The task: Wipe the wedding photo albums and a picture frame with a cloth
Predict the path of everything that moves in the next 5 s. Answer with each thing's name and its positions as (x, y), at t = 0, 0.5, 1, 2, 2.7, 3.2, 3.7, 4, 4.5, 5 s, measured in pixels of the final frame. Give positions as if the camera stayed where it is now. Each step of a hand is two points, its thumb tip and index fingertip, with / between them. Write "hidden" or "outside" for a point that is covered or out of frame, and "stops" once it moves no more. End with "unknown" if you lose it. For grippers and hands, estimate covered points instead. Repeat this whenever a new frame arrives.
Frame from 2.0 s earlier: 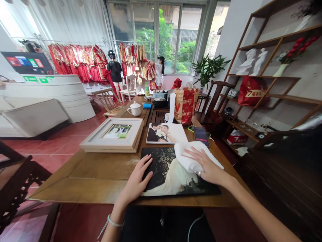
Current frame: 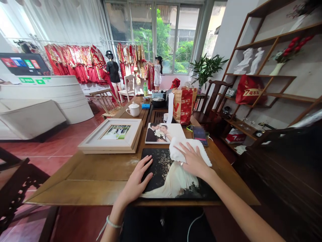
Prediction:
white folded cloth: (189, 151) (192, 198) (174, 158) (175, 190) (169, 151) (177, 184) (154, 147) (158, 148) (197, 157) (199, 163)
right hand: (181, 163)/(174, 148) (188, 227)/(169, 191) (166, 175)/(160, 154) (172, 220)/(154, 184) (159, 167)/(155, 150) (183, 213)/(158, 185) (145, 153)/(146, 150) (152, 156)/(149, 149) (197, 172)/(183, 156) (200, 178)/(184, 161)

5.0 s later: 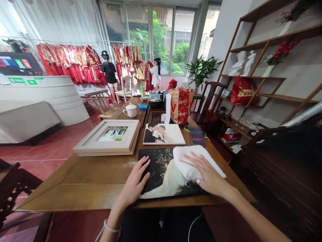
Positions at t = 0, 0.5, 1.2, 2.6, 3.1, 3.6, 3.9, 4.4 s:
white folded cloth: (196, 163) (198, 164) (185, 149) (184, 171) (170, 172) (196, 166) (168, 150) (173, 149)
right hand: (198, 178)/(181, 161) (200, 182)/(182, 162) (181, 162)/(170, 148) (183, 189)/(166, 167) (156, 195)/(153, 166) (191, 180)/(179, 162) (159, 158)/(158, 150) (166, 154)/(164, 144)

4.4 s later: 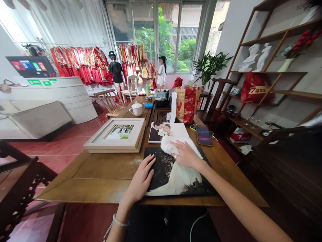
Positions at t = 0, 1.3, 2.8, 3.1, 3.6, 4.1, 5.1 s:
white folded cloth: (180, 148) (210, 180) (194, 153) (180, 193) (195, 158) (191, 194) (199, 162)
right hand: (172, 153)/(170, 143) (209, 204)/(189, 175) (182, 164)/(178, 149) (182, 225)/(158, 190) (182, 168)/(178, 152) (189, 222)/(171, 194) (202, 176)/(185, 160)

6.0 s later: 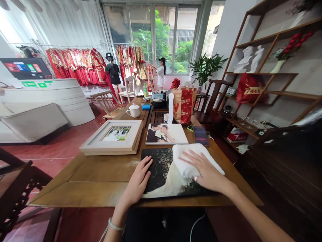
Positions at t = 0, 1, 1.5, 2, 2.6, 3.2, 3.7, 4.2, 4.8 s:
white folded cloth: (196, 161) (197, 154) (189, 185) (170, 185) (174, 150) (184, 149) (191, 194) (196, 149) (201, 174)
right hand: (200, 178)/(179, 159) (196, 168)/(181, 151) (197, 213)/(170, 182) (160, 209)/(153, 178) (165, 156)/(164, 155) (181, 158)/(173, 147) (191, 219)/(173, 192) (195, 162)/(183, 147) (208, 193)/(185, 173)

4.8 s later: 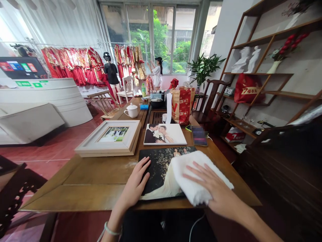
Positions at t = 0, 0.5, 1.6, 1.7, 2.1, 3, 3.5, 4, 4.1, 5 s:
white folded cloth: (199, 175) (185, 157) (177, 186) (183, 195) (194, 157) (185, 149) (180, 190) (172, 178) (164, 193) (153, 151)
right hand: (206, 195)/(183, 175) (187, 175)/(169, 156) (186, 213)/(158, 184) (195, 224)/(165, 193) (193, 171)/(179, 153) (184, 163)/(171, 148) (195, 218)/(162, 190) (164, 202)/(154, 172) (155, 224)/(144, 186) (147, 161)/(142, 151)

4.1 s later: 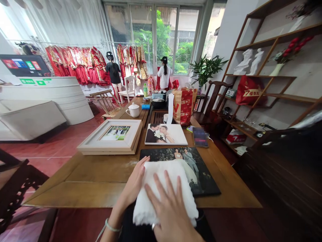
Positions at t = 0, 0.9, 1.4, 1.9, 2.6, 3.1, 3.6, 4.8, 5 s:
white folded cloth: (165, 192) (155, 150) (193, 153) (196, 158) (206, 187) (178, 192) (199, 157) (191, 167) (202, 159)
left hand: (145, 166)/(151, 159) (151, 174)/(154, 162) (151, 173)/(153, 160) unknown
right hand: (156, 221)/(146, 185) (149, 160)/(144, 150) (194, 169)/(179, 153) (204, 175)/(183, 158) (214, 212)/(189, 186) (183, 222)/(159, 184) (191, 168)/(183, 152) (196, 187)/(175, 165) (196, 170)/(186, 155)

